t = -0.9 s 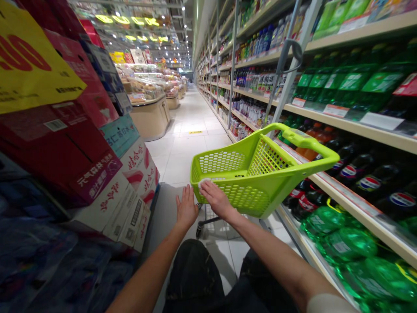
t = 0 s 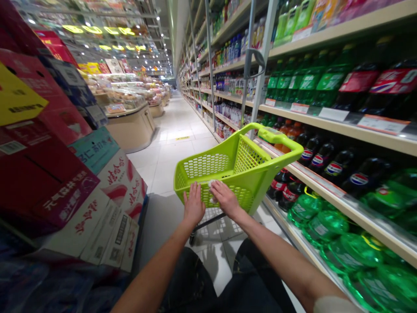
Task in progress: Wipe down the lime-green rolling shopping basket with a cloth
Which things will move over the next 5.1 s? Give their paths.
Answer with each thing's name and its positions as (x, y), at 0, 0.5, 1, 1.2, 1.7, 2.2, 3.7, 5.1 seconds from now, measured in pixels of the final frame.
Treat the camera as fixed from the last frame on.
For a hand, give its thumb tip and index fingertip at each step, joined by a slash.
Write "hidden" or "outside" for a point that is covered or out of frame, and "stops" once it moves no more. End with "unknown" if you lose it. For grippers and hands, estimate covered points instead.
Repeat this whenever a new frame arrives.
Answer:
small white cloth: (212, 185) (215, 189) (216, 201) (218, 201) (219, 206) (219, 185) (221, 189) (232, 180)
left hand: (201, 203)/(201, 186) (221, 200)/(223, 197) (221, 205)/(225, 202) (223, 204)/(227, 201) (222, 209)/(223, 210) (212, 196)/(213, 182) (222, 194)/(223, 184) (218, 198)/(220, 181)
right hand: (216, 197)/(209, 191) (221, 190)/(215, 179) (217, 202)/(217, 187) (222, 201)/(224, 186) (222, 207)/(213, 196) (226, 188)/(217, 182) (230, 193)/(221, 184) (233, 189)/(226, 184)

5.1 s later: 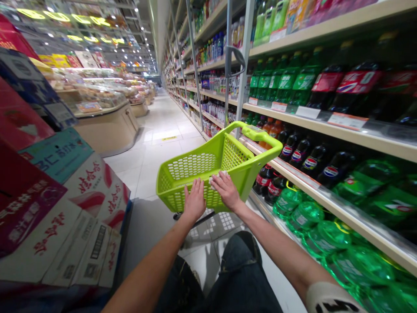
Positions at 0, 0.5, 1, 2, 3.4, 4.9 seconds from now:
small white cloth: (216, 180) (230, 172) (243, 176) (239, 177) (178, 201) (209, 178)
left hand: (202, 199)/(205, 181) (213, 196)/(216, 178) (211, 196)/(215, 179) (205, 202)/(207, 184) (161, 217)/(160, 198) (185, 207)/(186, 188)
right hand: (218, 189)/(210, 184) (233, 182)/(226, 176) (248, 181)/(239, 174) (241, 184)/(233, 178) (178, 210)/(169, 207) (209, 184)/(204, 181)

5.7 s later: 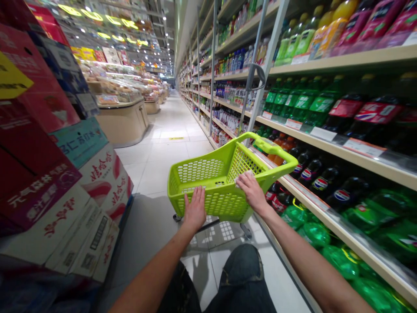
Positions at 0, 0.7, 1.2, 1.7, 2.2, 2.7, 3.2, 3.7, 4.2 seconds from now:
small white cloth: (242, 180) (247, 177) (227, 182) (208, 189) (203, 191) (192, 199) (179, 210) (178, 213) (218, 185)
left hand: (202, 209)/(204, 189) (198, 209)/(199, 190) (192, 212)/(192, 192) (180, 215)/(179, 195) (180, 214)/(177, 195) (180, 214)/(178, 195) (169, 218)/(166, 202) (163, 223)/(161, 204) (179, 213)/(180, 192)
right hand: (248, 184)/(239, 179) (249, 185)/(241, 175) (232, 190)/(223, 181) (213, 195)/(204, 188) (206, 198)/(196, 193) (197, 206)/(188, 201) (176, 219)/(170, 216) (177, 218)/(172, 216) (219, 191)/(213, 184)

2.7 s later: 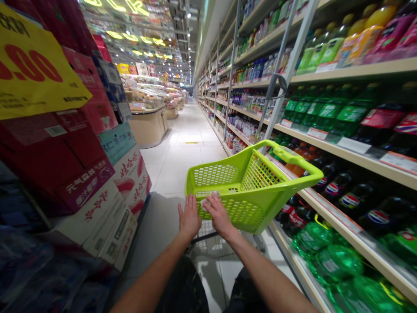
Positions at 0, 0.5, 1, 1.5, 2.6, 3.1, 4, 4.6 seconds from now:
small white cloth: (208, 202) (194, 212) (194, 214) (234, 191) (246, 201) (258, 192) (293, 186) (274, 186)
left hand: (196, 216)/(195, 197) (185, 218)/(183, 202) (180, 223)/(179, 204) (195, 214)/(196, 194) (219, 214)/(224, 196) (236, 210)/(243, 193) (243, 211)/(250, 193) (236, 211)/(241, 194)
right hand: (212, 209)/(204, 204) (192, 220)/(187, 217) (193, 220)/(188, 217) (235, 197)/(229, 189) (247, 211)/(240, 204) (262, 204)/(255, 195) (294, 193)/(291, 182) (277, 193)/(267, 184)

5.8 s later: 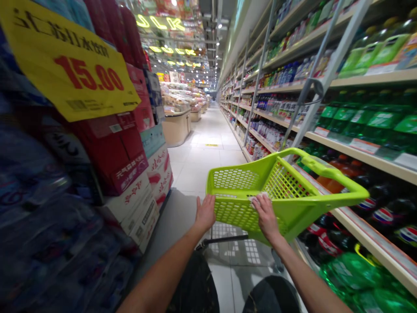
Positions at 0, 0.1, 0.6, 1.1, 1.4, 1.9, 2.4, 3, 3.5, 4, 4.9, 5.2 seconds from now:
lime-green rolling shopping basket: (274, 193) (276, 191) (264, 187) (258, 195) (254, 196) (253, 194) (247, 194) (245, 192) (246, 192) (249, 191) stops
small white cloth: (257, 201) (257, 200) (246, 204) (261, 222) (260, 229) (237, 222) (236, 220) (240, 212) (241, 222) (250, 236) (268, 238) (278, 228)
left hand: (211, 211)/(215, 196) (213, 213)/(214, 197) (232, 232)/(231, 211) (225, 224)/(227, 209) (225, 224)/(229, 211) (221, 227)/(223, 208) (225, 233)/(232, 216) (212, 231)/(218, 211) (222, 234)/(227, 215) (229, 240)/(238, 223) (240, 241)/(251, 225) (240, 239)/(251, 221)
right hand: (261, 209)/(252, 200) (263, 209)/(252, 199) (248, 211)/(239, 206) (263, 230)/(253, 220) (265, 240)/(254, 227) (243, 230)/(233, 219) (244, 231)/(235, 220) (239, 222)/(233, 212) (241, 236)/(233, 227) (247, 246)/(240, 237) (272, 249)/(263, 235) (280, 240)/(277, 226)

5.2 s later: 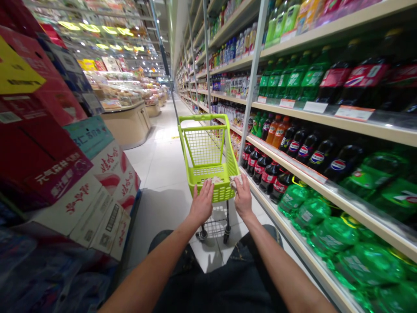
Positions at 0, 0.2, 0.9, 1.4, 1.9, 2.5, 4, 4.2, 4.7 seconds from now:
small white cloth: (235, 182) (231, 200) (236, 176) (235, 177) (228, 180) (220, 184) (238, 178) (222, 184) (222, 184)
left hand: (207, 202)/(214, 185) (204, 203)/(210, 186) (199, 204)/(202, 185) (201, 204)/(204, 186) (201, 204)/(204, 186) (200, 205)/(205, 186) (199, 206)/(202, 187) (200, 205)/(203, 188) (197, 203)/(200, 186)
right hand: (238, 191)/(234, 180) (237, 203)/(232, 190) (237, 182)/(231, 174) (239, 184)/(231, 176) (231, 188)/(223, 181) (223, 192)/(215, 186) (240, 185)/(232, 177) (226, 193)/(216, 186) (227, 193)/(218, 187)

